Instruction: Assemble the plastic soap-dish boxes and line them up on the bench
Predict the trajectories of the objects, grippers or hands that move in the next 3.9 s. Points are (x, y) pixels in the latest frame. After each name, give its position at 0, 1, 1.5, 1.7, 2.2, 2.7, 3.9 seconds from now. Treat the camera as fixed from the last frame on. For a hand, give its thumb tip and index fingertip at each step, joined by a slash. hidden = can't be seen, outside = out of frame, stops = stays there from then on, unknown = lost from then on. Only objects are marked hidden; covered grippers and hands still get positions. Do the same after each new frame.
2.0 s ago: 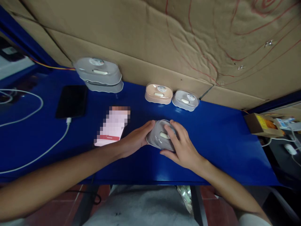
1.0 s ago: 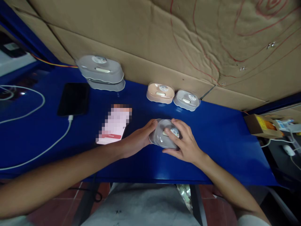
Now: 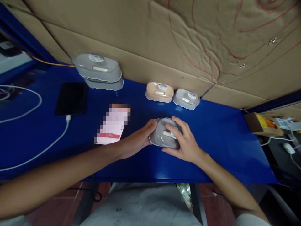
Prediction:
grey soap box with clear lid: (165, 133) (204, 120) (205, 106) (197, 102) (201, 103) stops
peach soap-dish tray: (159, 93) (159, 93) (159, 93) (159, 93) (147, 90) (160, 133) (164, 131)
clear lid with round sticker: (159, 89) (159, 89) (159, 89) (159, 89) (148, 86) (160, 129) (180, 115)
left hand: (157, 120)/(166, 123) (162, 125)/(163, 129) (163, 128)/(164, 132) (164, 129)/(164, 133) (156, 121)/(159, 123) (162, 142)/(166, 122) (162, 145)/(165, 125)
right hand: (163, 149)/(164, 125) (205, 127)/(206, 113) (204, 112)/(207, 101) (196, 111)/(199, 99) (153, 102)/(154, 87) (163, 147)/(164, 134) (169, 140)/(165, 131)

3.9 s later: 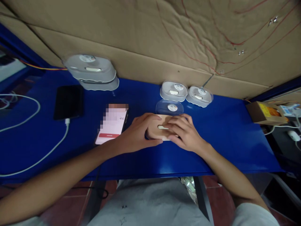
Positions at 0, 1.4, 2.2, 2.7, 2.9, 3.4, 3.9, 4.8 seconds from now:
peach soap-dish tray: (161, 127) (172, 122) (176, 141) (169, 129) (167, 133) (167, 133) (165, 133) (162, 127)
cream soap-dish base: (163, 138) (160, 143) (163, 124) (155, 113) (152, 107) (154, 110) (157, 113) (160, 123)
left hand: (162, 141)/(163, 122) (160, 147)/(164, 128) (159, 133)/(163, 121) (148, 107)/(155, 103) (145, 107)/(151, 98) (150, 108)/(156, 100) (154, 113)/(159, 108) (161, 129)/(165, 117)
right hand: (168, 136)/(163, 127) (171, 145)/(164, 126) (171, 141)/(164, 133) (167, 142)/(159, 133) (168, 146)/(161, 138) (171, 143)/(164, 132) (175, 140)/(169, 128) (165, 143)/(156, 138)

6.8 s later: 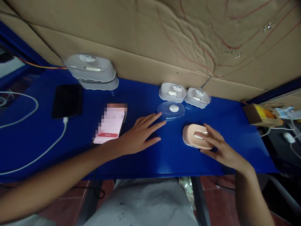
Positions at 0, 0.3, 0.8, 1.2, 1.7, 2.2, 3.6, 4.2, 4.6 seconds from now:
peach soap-dish tray: (198, 136) (176, 137) (168, 136) (166, 133) (165, 130) (165, 130) (166, 129) stops
clear lid with round sticker: (171, 110) (171, 110) (179, 113) (182, 112) (171, 124) (166, 127) stops
cream soap-dish base: (198, 136) (176, 137) (168, 136) (166, 132) hidden hidden hidden hidden hidden
left hand: (159, 138)/(166, 123) (162, 151)/(169, 128) (158, 149)/(162, 136) (155, 144)/(162, 133) (156, 142)/(159, 110) (157, 141)/(163, 116) (159, 140)/(165, 118) (159, 140)/(164, 117) (160, 139)/(169, 122)
right hand: (202, 149)/(197, 134) (186, 138)/(179, 121) (186, 121)/(182, 114) (184, 122)/(184, 108) (177, 138)/(174, 119) (173, 143)/(169, 125) (171, 143)/(169, 124) (172, 143)/(169, 123) (173, 142)/(170, 121)

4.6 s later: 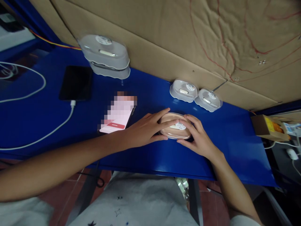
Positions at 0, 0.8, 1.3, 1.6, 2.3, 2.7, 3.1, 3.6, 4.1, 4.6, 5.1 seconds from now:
peach soap-dish tray: (175, 127) (190, 122) (207, 116) (209, 116) (216, 118) (216, 118) (215, 118) (229, 114) (216, 105) (214, 102) (214, 102)
clear lid with round sticker: (177, 125) (191, 120) (209, 114) (211, 115) (218, 117) (218, 116) (217, 116) (231, 111) (218, 102) (215, 99) (215, 99)
grey soap-dish tray: (183, 92) (183, 92) (183, 92) (183, 92) (183, 92) (183, 92) (183, 92) (183, 92) (183, 92) (183, 92) (167, 121)
clear lid with round sticker: (184, 89) (184, 89) (184, 89) (184, 89) (184, 89) (184, 89) (184, 89) (184, 89) (184, 89) (184, 89) (169, 117)
left hand: (166, 137)/(178, 121) (163, 135)/(174, 120) (163, 135)/(173, 122) (163, 135)/(173, 123) (164, 136)/(172, 123) (164, 135)/(172, 123) (164, 136)/(172, 124) (164, 135)/(171, 125) (165, 136)/(172, 127) (164, 134)/(173, 124) (163, 132)/(170, 110)
right hand: (178, 141)/(180, 120) (193, 135)/(195, 117) (206, 125)/(213, 112) (208, 126)/(216, 112) (217, 128)/(225, 116) (215, 127)/(225, 115) (214, 127)/(225, 115) (226, 120)/(236, 111) (213, 114)/(223, 102) (169, 105)/(172, 87) (167, 133)/(168, 117)

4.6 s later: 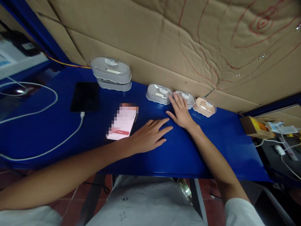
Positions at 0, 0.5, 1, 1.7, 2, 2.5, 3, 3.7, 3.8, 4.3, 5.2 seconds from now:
grey soap-dish tray: (159, 95) (167, 126) (167, 131) (168, 133) (171, 133) (186, 119) (187, 116) (169, 127) (167, 128) stops
clear lid with round sticker: (160, 92) (168, 122) (177, 116) (177, 112) stops
cream soap-dish base: hidden hidden hidden hidden (170, 146) (170, 138) (168, 132) (156, 125) (156, 123) (157, 128) (154, 127)
left hand: (165, 137)/(172, 128) (164, 136)/(169, 116) (160, 142)/(170, 115) (167, 145)/(172, 122) (167, 147)/(171, 119) (164, 142)/(171, 118) (165, 124)/(165, 119) (161, 113)/(166, 119) (161, 111)/(167, 118) (166, 117)/(170, 117) (162, 109)/(170, 116)
right hand: (167, 112)/(169, 97) (167, 137)/(167, 122) (176, 125)/(176, 113) (170, 149)/(168, 136) (173, 145)/(174, 136) (191, 124)/(186, 126) (200, 112)/(186, 120) (172, 142)/(169, 128) (171, 142)/(167, 129) (170, 140)/(166, 128) (171, 138)/(165, 127)

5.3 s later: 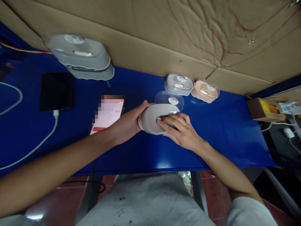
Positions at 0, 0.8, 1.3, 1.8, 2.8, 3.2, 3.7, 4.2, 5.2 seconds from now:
grey soap-dish tray: (160, 119) (154, 118) (156, 128) (155, 122) (159, 121) (159, 122) stops
clear lid with round sticker: (169, 100) (169, 100) (172, 107) (161, 120) (162, 119) (161, 120) stops
cream soap-dish base: (142, 121) (155, 118) (157, 128) hidden hidden hidden hidden hidden hidden
left hand: (150, 99)/(161, 106) (148, 102)/(152, 108) (155, 109)/(155, 115) (150, 102)/(158, 110) (151, 104)/(159, 108) (150, 106)/(159, 110) (152, 105)/(158, 107) (153, 110)/(156, 110) (153, 109)/(159, 112)
right hand: (164, 133)/(156, 121) (173, 124)/(167, 107) (170, 118)/(174, 104) (161, 140)/(163, 115) (162, 141)/(164, 114) (161, 141)/(163, 115) (159, 140)/(162, 114) (160, 140)/(160, 114) (163, 143)/(162, 120)

